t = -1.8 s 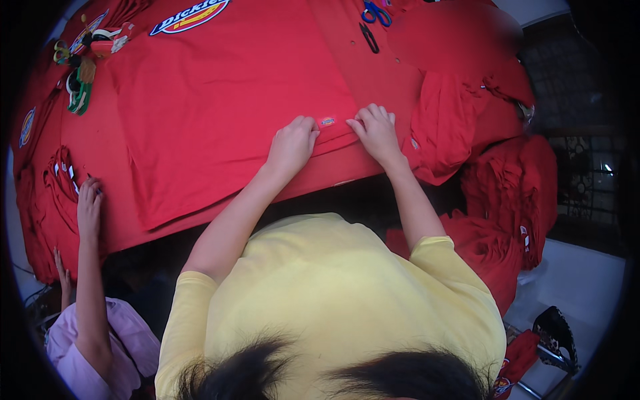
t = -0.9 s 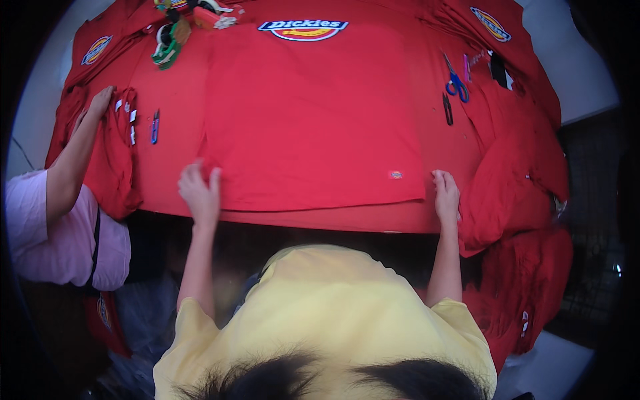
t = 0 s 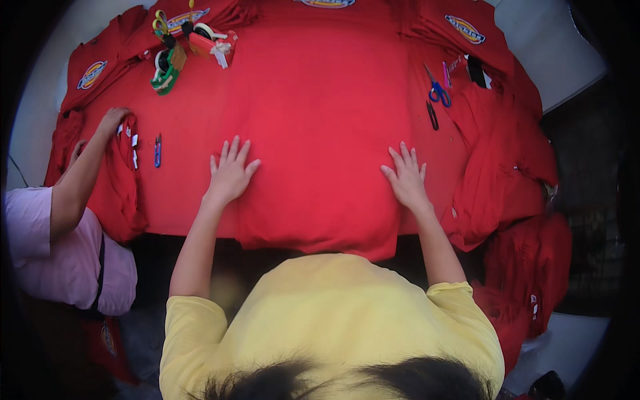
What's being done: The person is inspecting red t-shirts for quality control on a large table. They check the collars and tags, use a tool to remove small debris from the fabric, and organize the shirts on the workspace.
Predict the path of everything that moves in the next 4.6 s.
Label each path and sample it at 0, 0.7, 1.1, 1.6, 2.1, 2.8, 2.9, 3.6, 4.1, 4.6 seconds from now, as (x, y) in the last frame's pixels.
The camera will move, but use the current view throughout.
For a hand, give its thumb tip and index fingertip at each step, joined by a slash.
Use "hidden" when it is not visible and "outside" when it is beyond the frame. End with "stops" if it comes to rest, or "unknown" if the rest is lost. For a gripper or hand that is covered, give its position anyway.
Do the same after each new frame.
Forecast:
red sleeveless Dickies shirt: (320, 140) (323, 148) (325, 182) (317, 151) (317, 147) (317, 127) (322, 125) (292, 62) (311, 22) (319, 145)
left hand: (257, 163)/(244, 142) (241, 229)/(232, 227) (210, 208)/(214, 193) (259, 200)/(241, 166) (253, 215)/(256, 194) (222, 186)/(211, 181) (221, 183)/(215, 179) unknown
right hand: (385, 167)/(396, 147) (393, 227)/(397, 220) (429, 193)/(421, 191) (359, 134)/(363, 133) (385, 210)/(389, 213) (484, 190)/(462, 183) (429, 172)/(435, 166) (558, 45)/(555, 39) (525, 44)/(522, 37) (422, 182)/(424, 182)

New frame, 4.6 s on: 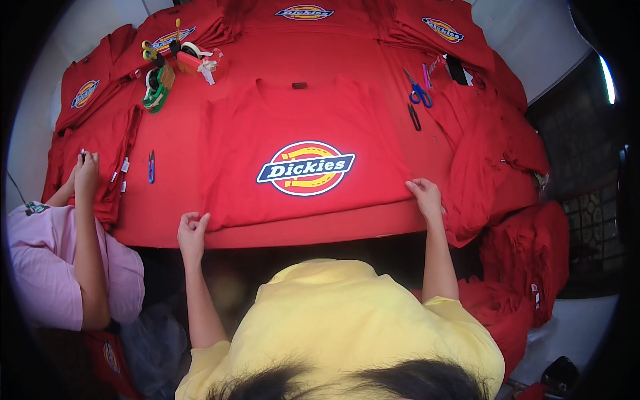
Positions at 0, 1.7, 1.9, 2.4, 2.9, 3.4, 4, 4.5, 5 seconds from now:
red sleeveless Dickies shirt: (305, 155) (298, 188) (299, 188) (297, 183) (301, 189) (302, 184) (301, 184) (301, 178) (301, 178)
left hand: (205, 216)/(198, 218) (230, 131)/(224, 129) (230, 130)/(226, 130) (229, 124)/(225, 123) (249, 125)/(248, 119) (298, 153)/(294, 125) (230, 124)/(223, 124) (227, 129)/(225, 122) (197, 152)/(198, 146)
right hand: (409, 183)/(411, 183) (326, 109)/(336, 102) (328, 110)/(338, 104) (334, 102)/(342, 100) (329, 104)/(339, 100) (340, 94)/(349, 94) (327, 107)/(339, 104) (341, 98)/(342, 94) (384, 106)/(377, 104)

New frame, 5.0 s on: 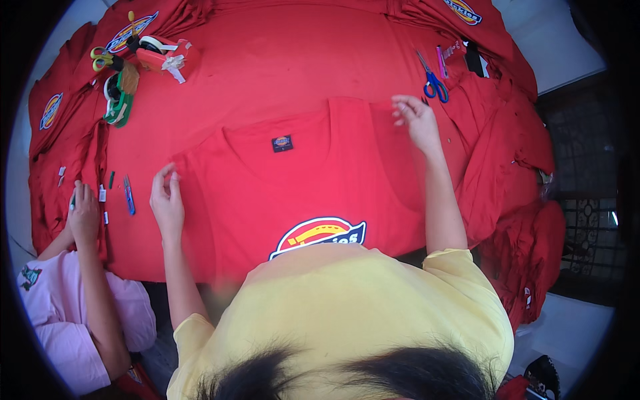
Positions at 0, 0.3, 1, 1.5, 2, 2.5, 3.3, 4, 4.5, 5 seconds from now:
red sleeveless Dickies shirt: (300, 190) (296, 193) (298, 192) (299, 191) (302, 207) (302, 197) (305, 205) (299, 200) stops
left hand: (177, 172)/(177, 163) (200, 159)/(195, 167) (186, 130)/(218, 124) (297, 201)/(303, 204) (329, 267)/(325, 220) (234, 241)/(231, 244) (175, 166)/(202, 156) (222, 286)/(208, 277) (215, 292)/(214, 283) (321, 243)/(311, 223)
right hand: (398, 104)/(390, 99) (365, 109)/(375, 105) (382, 83)/(350, 97) (333, 200)/(328, 199) (323, 276)/(309, 228) (396, 183)/(389, 185) (408, 124)/(392, 124) (420, 221)/(426, 217) (426, 222)/(422, 215) (341, 239)/(334, 220)

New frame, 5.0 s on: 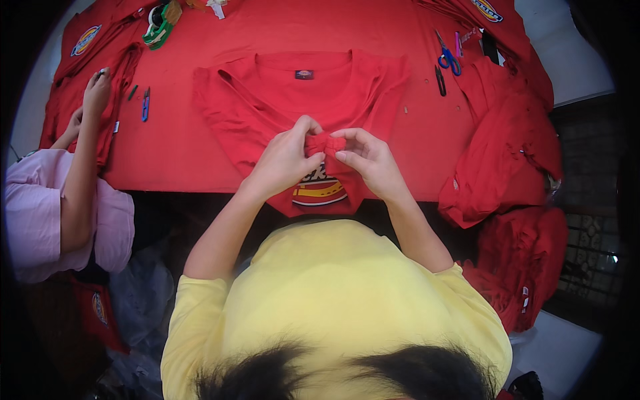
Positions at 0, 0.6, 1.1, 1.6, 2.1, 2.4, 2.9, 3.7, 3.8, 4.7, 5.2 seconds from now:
red sleeveless Dickies shirt: (308, 120) (308, 122) (308, 119) (317, 113) (338, 49) (312, 103) (296, 108) (294, 107) (292, 105) (285, 101) (283, 102)
left hand: (319, 156)/(313, 134) (318, 165)/(324, 128) (320, 171)/(321, 123) (150, 105)/(157, 104) unknown
right hand: (340, 155)/(335, 137) (334, 156)/(328, 140) (326, 157)/(328, 140) (462, 98)/(460, 96) unknown

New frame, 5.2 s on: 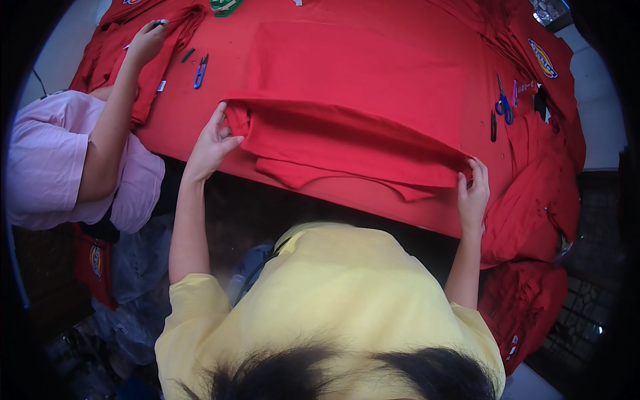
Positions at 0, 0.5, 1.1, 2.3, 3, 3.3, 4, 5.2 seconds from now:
red sleeveless Dickies shirt: (350, 108) (354, 110) (358, 111) (363, 113) (352, 119) (363, 101) (401, 113) (350, 136)
left hand: (241, 137)/(225, 102) (211, 129)/(207, 120) (199, 136)/(201, 125) (405, 137)/(412, 106) (260, 35)/(254, 34) (255, 4)/(244, 7) outside (264, 100)/(262, 94)
right hand: (466, 174)/(470, 159) (432, 202)/(430, 192) (463, 205)/(460, 198) (464, 123)/(467, 124) (459, 75)/(462, 71) (485, 59)/(486, 54) (582, 119)/(577, 115) (460, 133)/(459, 130)

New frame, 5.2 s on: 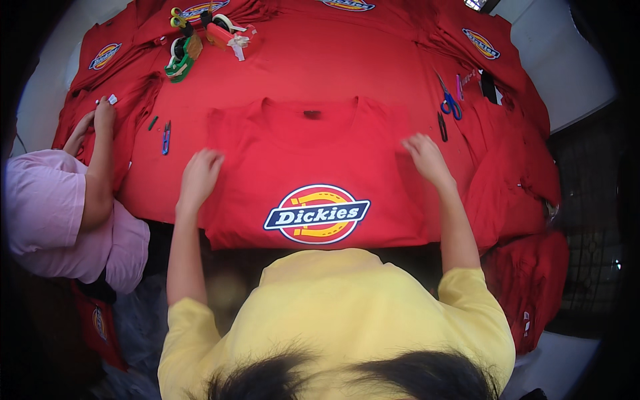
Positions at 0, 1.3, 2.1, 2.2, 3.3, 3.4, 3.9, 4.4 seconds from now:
left hand: (222, 160)/(220, 155) (217, 102)/(214, 96) (232, 125)/(223, 132) (231, 119)/(223, 127) (227, 104)/(252, 109) (227, 100)/(256, 104) (244, 98)/(262, 106) (325, 193)/(323, 210)
right hand: (407, 145)/(406, 143) (325, 105)/(325, 98) (377, 118)/(388, 117) (375, 121)/(390, 120) (385, 104)/(358, 109) (383, 100)/(356, 105) (365, 96)/(355, 106) (329, 208)/(315, 183)

